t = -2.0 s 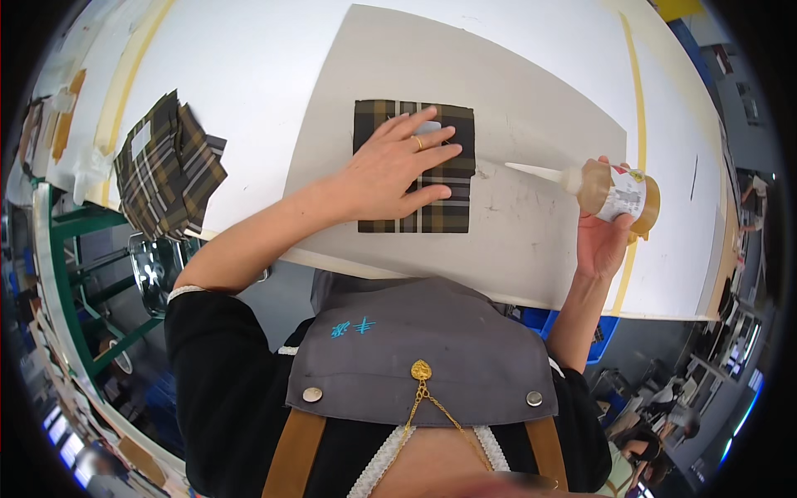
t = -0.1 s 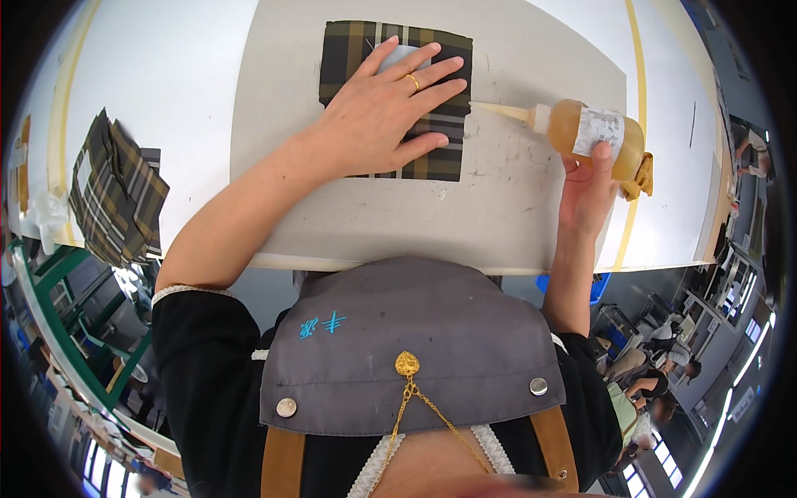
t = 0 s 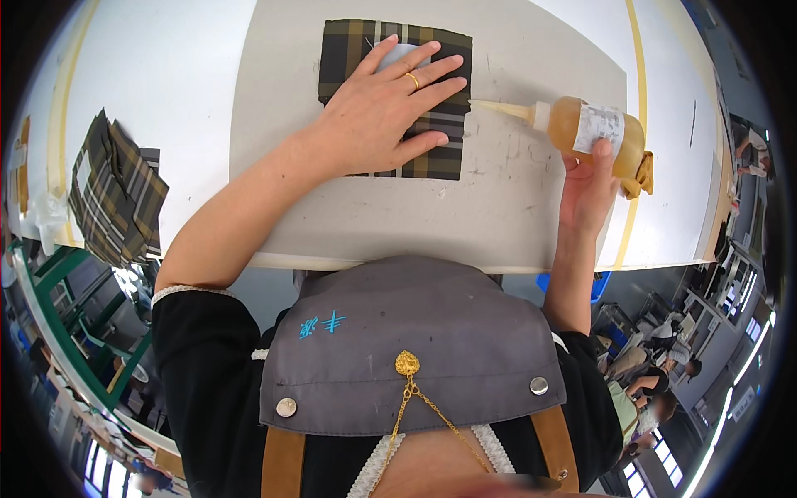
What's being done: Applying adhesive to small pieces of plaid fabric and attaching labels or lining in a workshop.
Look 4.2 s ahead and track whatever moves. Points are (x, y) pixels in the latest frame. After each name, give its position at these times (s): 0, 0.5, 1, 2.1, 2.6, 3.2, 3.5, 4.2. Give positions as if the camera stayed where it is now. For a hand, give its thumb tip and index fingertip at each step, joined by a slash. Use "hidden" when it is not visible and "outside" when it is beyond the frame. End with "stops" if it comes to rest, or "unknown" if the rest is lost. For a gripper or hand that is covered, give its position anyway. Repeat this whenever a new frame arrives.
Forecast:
squeeze bottle of amber glue: (589, 129) (587, 126) (582, 132) (545, 241) (497, 222) (511, 108) (483, 93) (489, 111)
right hand: (603, 140)/(607, 120) (601, 133)/(603, 117) (598, 136)/(596, 112) (543, 265)/(570, 233) (489, 259)/(526, 204) (517, 146)/(544, 93) (486, 128)/(523, 71) (493, 137)/(525, 79)

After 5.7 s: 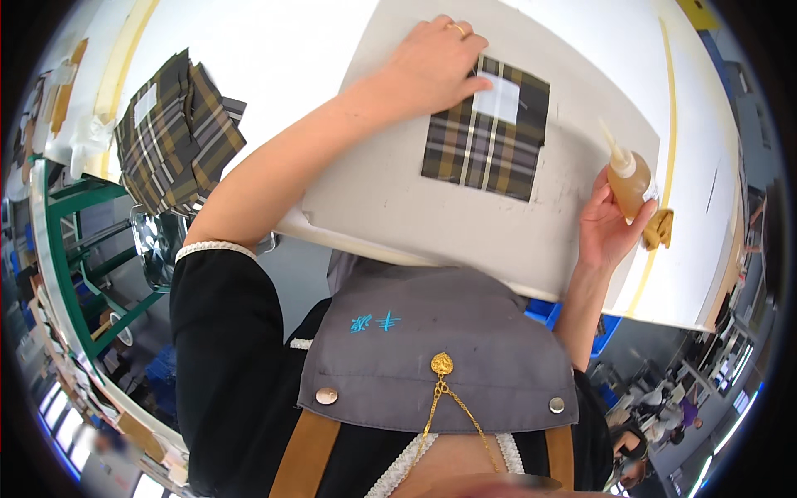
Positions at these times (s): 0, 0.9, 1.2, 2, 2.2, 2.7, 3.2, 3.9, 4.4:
squeeze bottle of amber glue: (629, 182) (627, 179) (630, 188) (633, 204) (634, 198) (638, 189) (632, 190) (618, 186) (629, 190)
plaid fabric piece with white label: (487, 127) outside outside outside outside outside hidden hidden hidden
plaid fabric piece with white label: (157, 124) (157, 124) (157, 124) (157, 124) (157, 124) (163, 122) (218, 93) (425, 65) (484, 144)
left hand: (485, 80)/(480, 56) (323, 8)/outside outside outside outside (157, 104)/(146, 91) (220, 67)/(217, 68) (467, 49)/(461, 13) (484, 118)/(481, 107)
right hand: (652, 208)/(631, 170) (649, 201)/(634, 166) (649, 207)/(635, 173) (652, 224)/(639, 188) (649, 214)/(635, 181) (653, 208)/(634, 166) (650, 212)/(633, 172) stops

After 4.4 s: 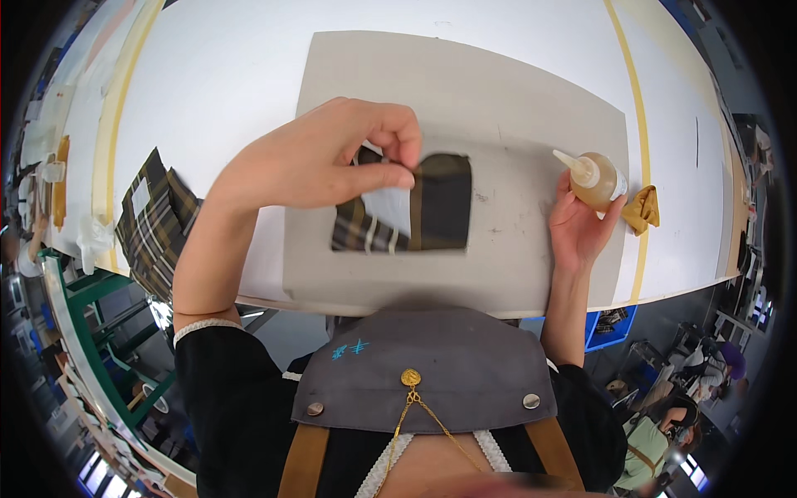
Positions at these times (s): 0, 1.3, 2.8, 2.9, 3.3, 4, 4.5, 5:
squeeze bottle of amber glue: (595, 179) (579, 185) (569, 271) (565, 271) (538, 273) (541, 193) (479, 171) (480, 166)
plaid fabric piece with white label: (405, 203) hidden (408, 168) stops
right hand: (623, 199)/(596, 162) (589, 205)/(603, 171) (577, 298)/(593, 261) (572, 299)/(591, 262) (537, 304)/(567, 256) (587, 206)/(541, 171) (469, 213)/(523, 147) (474, 200)/(519, 140)

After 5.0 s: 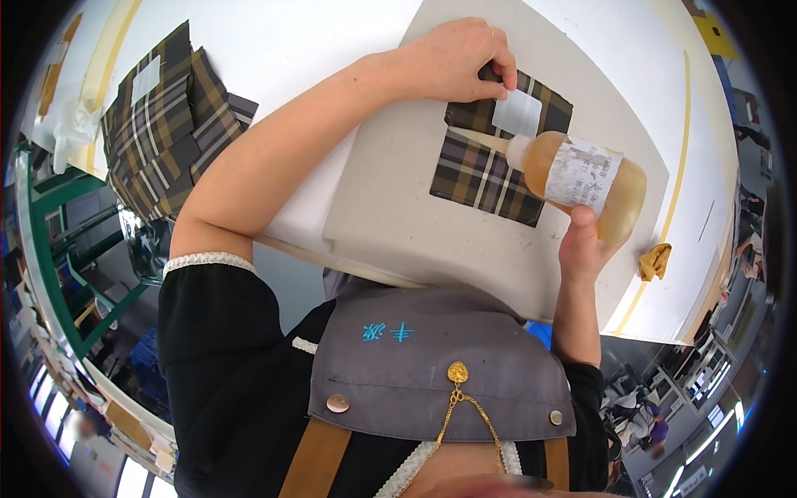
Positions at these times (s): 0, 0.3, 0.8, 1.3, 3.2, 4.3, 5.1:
squeeze bottle of amber glue: (577, 174) (567, 202) (630, 188) (631, 194) (635, 193) (634, 229) (627, 224)
plaid fabric piece with white label: (501, 146) (504, 140) (507, 143) outside hidden hidden hidden
plaid fabric piece with white label: (154, 105) (154, 105) (154, 105) (154, 105) (343, 71) (495, 130) (496, 132)
left hand: (503, 94)/(500, 87) (503, 99)/(502, 87) (512, 106)/(515, 70) outside (329, 38)/(313, 30) (519, 174)/(553, 141) (517, 176)/(556, 134)
right hand: (569, 206)/(612, 166) (586, 228)/(597, 181) (655, 214)/(641, 179) (652, 218)/(639, 183) (655, 213)/(638, 177) (644, 255)/(650, 224) (636, 247)/(644, 221)

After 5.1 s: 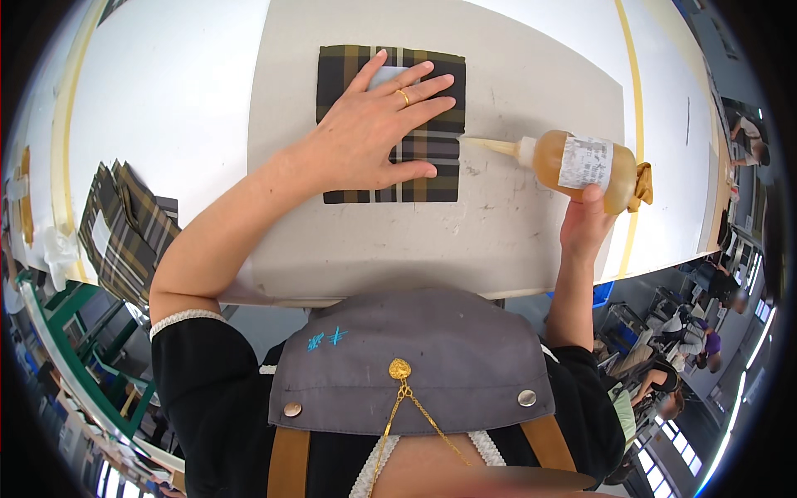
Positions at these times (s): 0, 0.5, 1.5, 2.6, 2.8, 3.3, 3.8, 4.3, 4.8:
squeeze bottle of amber glue: (578, 163) (594, 197) (491, 226) (462, 128) (462, 123) (478, 139) (589, 111) (586, 119) (583, 121)
plaid fabric piece with white label: (390, 126) (382, 126) hidden (394, 121) (394, 121) (397, 121) (396, 118) (331, 21) (105, 24)
left hand: (425, 162)/(449, 101) (428, 159)/(435, 93) unknown
right hand: (592, 187)/(599, 152) (608, 223)/(607, 180) (494, 265)/(522, 203) (446, 181)/(525, 93) (446, 173)/(522, 88) (491, 166)/(511, 106) (623, 127)/(589, 92) (617, 135)/(588, 103) (616, 136)/(586, 105)

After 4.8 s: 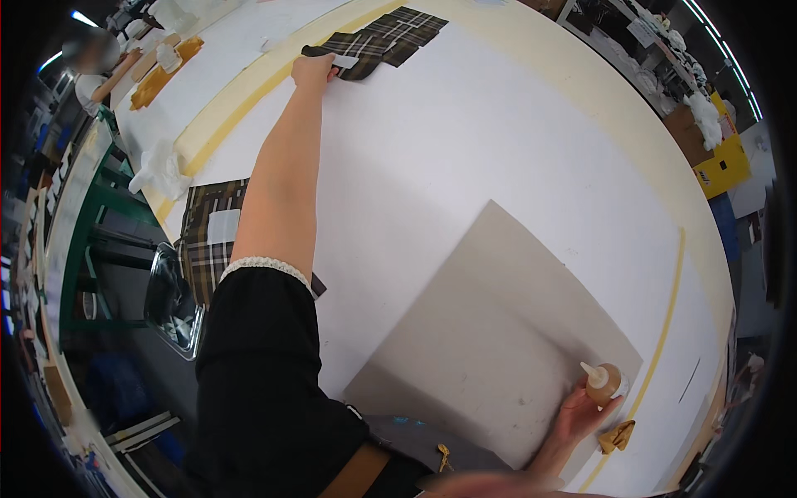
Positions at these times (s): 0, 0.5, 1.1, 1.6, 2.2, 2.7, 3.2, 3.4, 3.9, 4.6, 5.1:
squeeze bottle of amber glue: (603, 383) (608, 384) (612, 379) (613, 377) (614, 379) (615, 379) (615, 377) (613, 378) (605, 387) (592, 410) (597, 411)
plaid fabric piece with white label: (219, 244) (219, 244) (219, 244) (219, 244) (219, 244) (219, 244) (234, 236) (238, 235) (456, 353) (485, 326) (485, 349)
left hand: (334, 51)/(326, 63) (312, 74)/(303, 72) (319, 256)/(352, 223) (323, 313)/(345, 279) (320, 311)/(335, 287) (315, 310)/(334, 291) (235, 196)/(233, 187) (242, 196)/(242, 187) (503, 309)/(500, 302) (501, 360)/(525, 326) (490, 381)/(510, 329)
right hand: (620, 399)/(611, 373) (620, 396)/(612, 368) (622, 390)/(613, 360) (622, 392)/(615, 360) (623, 393)/(615, 360) (624, 392)/(616, 360) (623, 392)/(616, 359) (623, 392)/(615, 360) (619, 401)/(611, 372) (598, 428)/(606, 401) (605, 430)/(608, 403)

